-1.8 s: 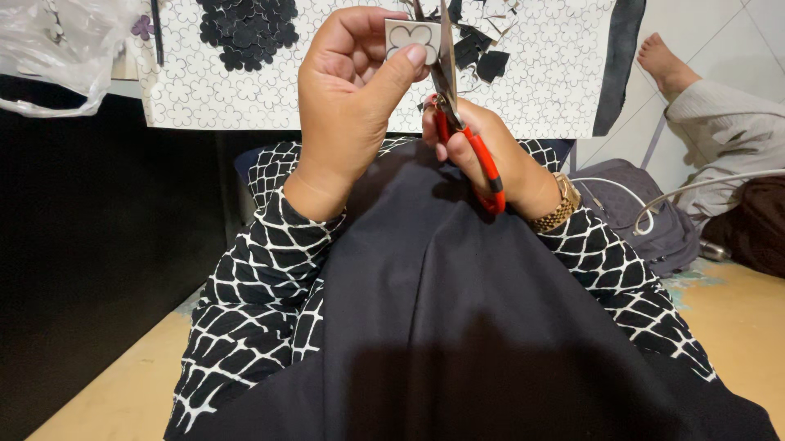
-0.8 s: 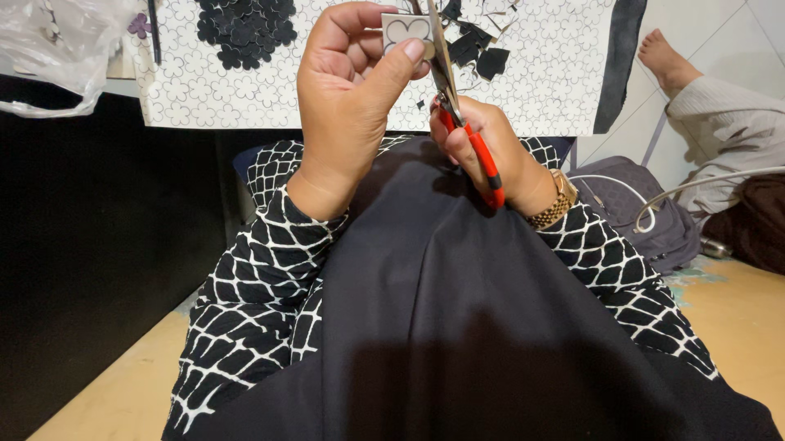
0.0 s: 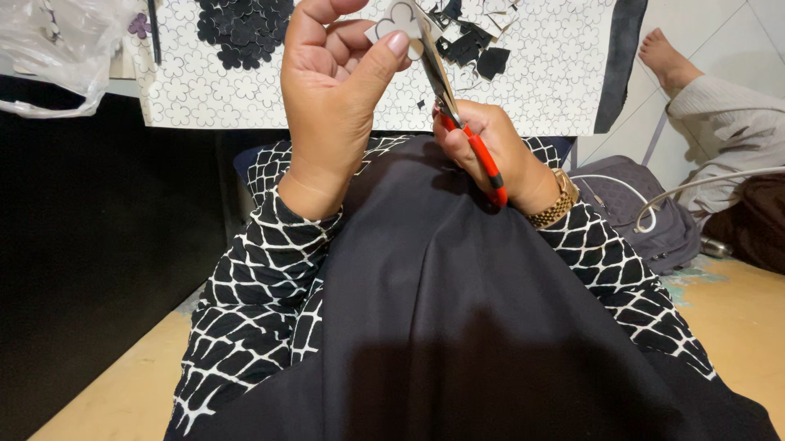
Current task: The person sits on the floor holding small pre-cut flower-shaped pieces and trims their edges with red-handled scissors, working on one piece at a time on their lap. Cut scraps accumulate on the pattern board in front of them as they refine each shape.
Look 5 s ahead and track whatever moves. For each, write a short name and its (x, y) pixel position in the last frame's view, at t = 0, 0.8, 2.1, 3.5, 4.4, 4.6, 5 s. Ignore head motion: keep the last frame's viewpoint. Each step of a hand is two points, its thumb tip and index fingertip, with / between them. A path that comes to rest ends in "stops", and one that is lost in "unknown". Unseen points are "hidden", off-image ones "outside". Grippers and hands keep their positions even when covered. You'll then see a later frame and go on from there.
small white flower-outlined piece: (397, 29) (403, 29) (425, 62) (424, 66) (408, 62) (402, 61) (396, 56)
left hand: (397, 44)/(366, 6) (395, 43)/outside (423, 70)/(411, 64) (420, 69)/(418, 66) (406, 61)/(400, 61) (400, 57)/(395, 59) (395, 54)/(392, 56)
right hand: (449, 135)/(446, 147) (449, 141)/(447, 149) (466, 139)/(439, 142) (462, 132)/(433, 132) (451, 136)/(439, 143) (449, 136)/(441, 144) (445, 136)/(445, 147)

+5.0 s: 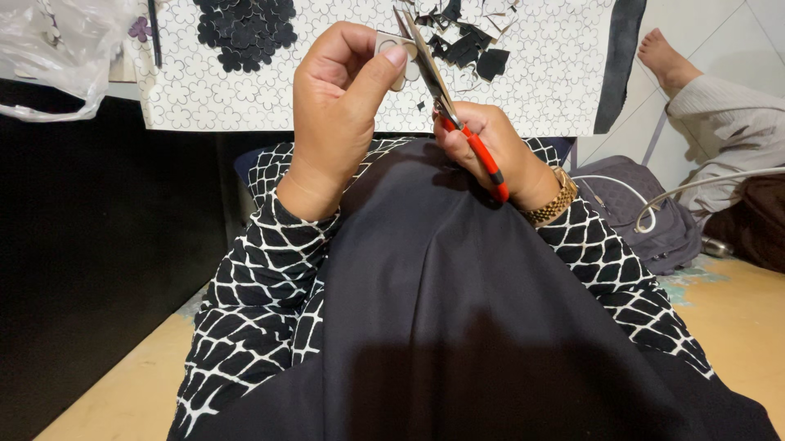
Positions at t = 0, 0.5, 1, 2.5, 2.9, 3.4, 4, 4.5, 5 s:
small white flower-outlined piece: (397, 58) (395, 59) (390, 50) (394, 41) (397, 39) (405, 46) (402, 42) (400, 36) (408, 50)
left hand: (396, 55)/(393, 57) (397, 56)/(393, 57) (394, 46)/(390, 45) (397, 59)/(382, 27) (400, 56)/(405, 59) (409, 64)/(409, 65) (404, 59)/(407, 60) (395, 54)/(396, 59) (405, 64)/(402, 68)
right hand: (447, 137)/(447, 148) (446, 139)/(445, 147) (441, 136)/(445, 145) (448, 136)/(448, 146) (448, 141)/(445, 147) (455, 142)/(433, 135) (452, 139)/(445, 147) (447, 142)/(447, 150) (450, 146)/(440, 148)

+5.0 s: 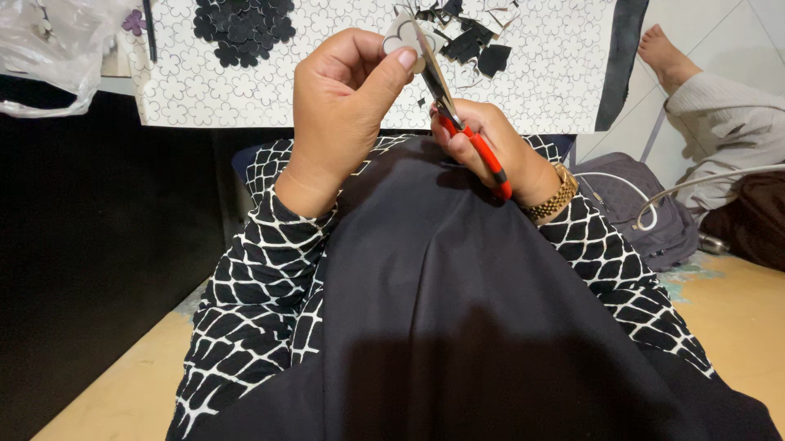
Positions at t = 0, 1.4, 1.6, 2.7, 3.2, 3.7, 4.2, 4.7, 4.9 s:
small white flower-outlined piece: (410, 43) (410, 45) (414, 54) (419, 62) (416, 45) (417, 47) (416, 46) (427, 60) (422, 55)
left hand: (406, 58)/(403, 61) (407, 59)/(405, 62) (410, 64)/(411, 67) (418, 68)/(411, 62) (402, 52)/(397, 44) (403, 55)/(396, 48) (403, 53)/(395, 48) (422, 74)/(414, 70) (418, 69)/(409, 60)
right hand: (452, 142)/(441, 144) (450, 140)/(441, 143) (453, 141)/(432, 133) (468, 138)/(429, 132) (456, 133)/(425, 124) (455, 133)/(427, 127) (454, 136)/(428, 129) (468, 132)/(426, 125) (464, 134)/(420, 118)

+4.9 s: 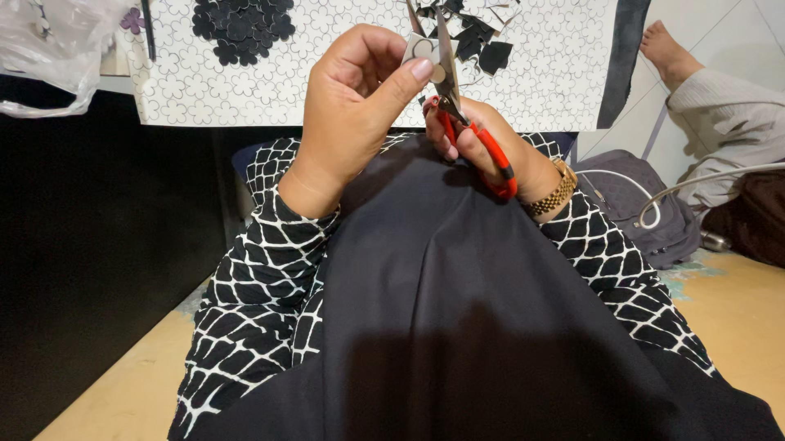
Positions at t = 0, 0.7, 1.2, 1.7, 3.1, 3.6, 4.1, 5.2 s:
right hand: (467, 137)/(422, 120) (467, 131)/(430, 131) (468, 128)/(430, 124) (465, 129)/(433, 129) (458, 131)/(438, 140) (457, 132)/(436, 140) (452, 131)/(434, 138) (449, 131)/(437, 135)

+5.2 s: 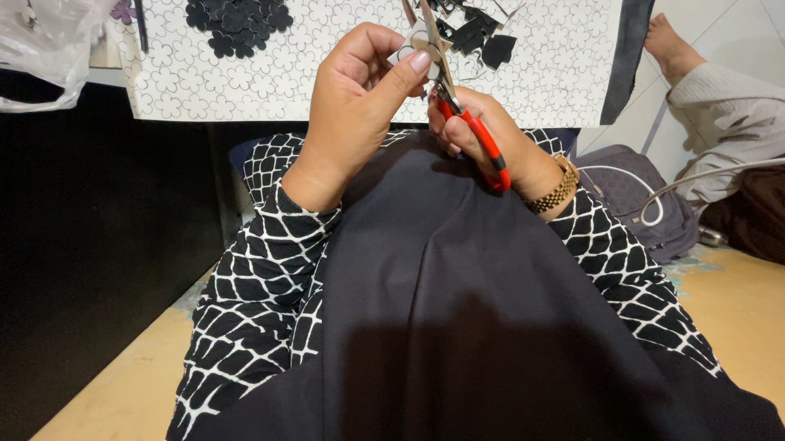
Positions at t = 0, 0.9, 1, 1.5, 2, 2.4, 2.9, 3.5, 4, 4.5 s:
small white flower-outlined piece: (416, 53) (423, 57) (428, 58) (435, 61) (435, 61) (424, 58) (414, 55) (402, 50) (402, 48) (394, 38)
left hand: (418, 61)/(413, 54) (415, 62)/(417, 58) (418, 66)/(418, 68) (428, 74)/(425, 74) (426, 74)/(424, 74) (416, 67)/(412, 65) (404, 56)/(400, 56) (388, 46)/(388, 44) (401, 54)/(390, 48) (391, 47)/(381, 42)
right hand: (454, 125)/(440, 130) (459, 128)/(437, 131) (463, 130)/(437, 131) (467, 131)/(434, 130) (470, 128)/(434, 125) (466, 131)/(447, 139) (462, 129)/(435, 129) (453, 123)/(445, 138) (456, 125)/(443, 134) (449, 124)/(444, 135)

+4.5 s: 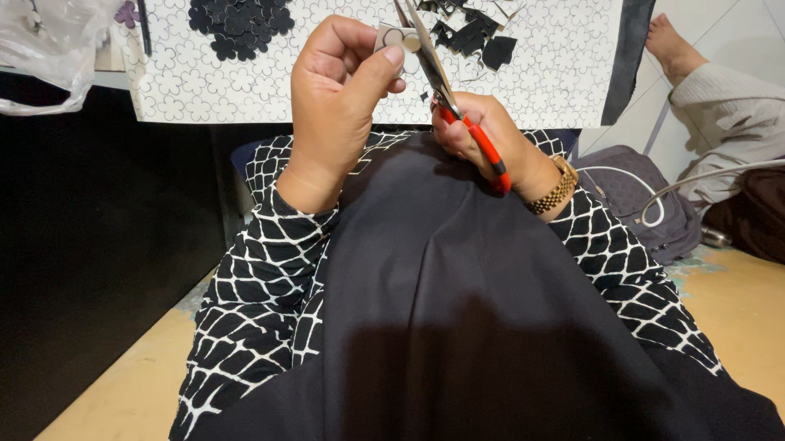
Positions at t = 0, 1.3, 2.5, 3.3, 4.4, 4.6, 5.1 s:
left hand: (393, 52)/(383, 47) (378, 40)/(366, 32) (400, 49)/(385, 33) (394, 49)/(373, 34) (386, 49)/(370, 38) stops

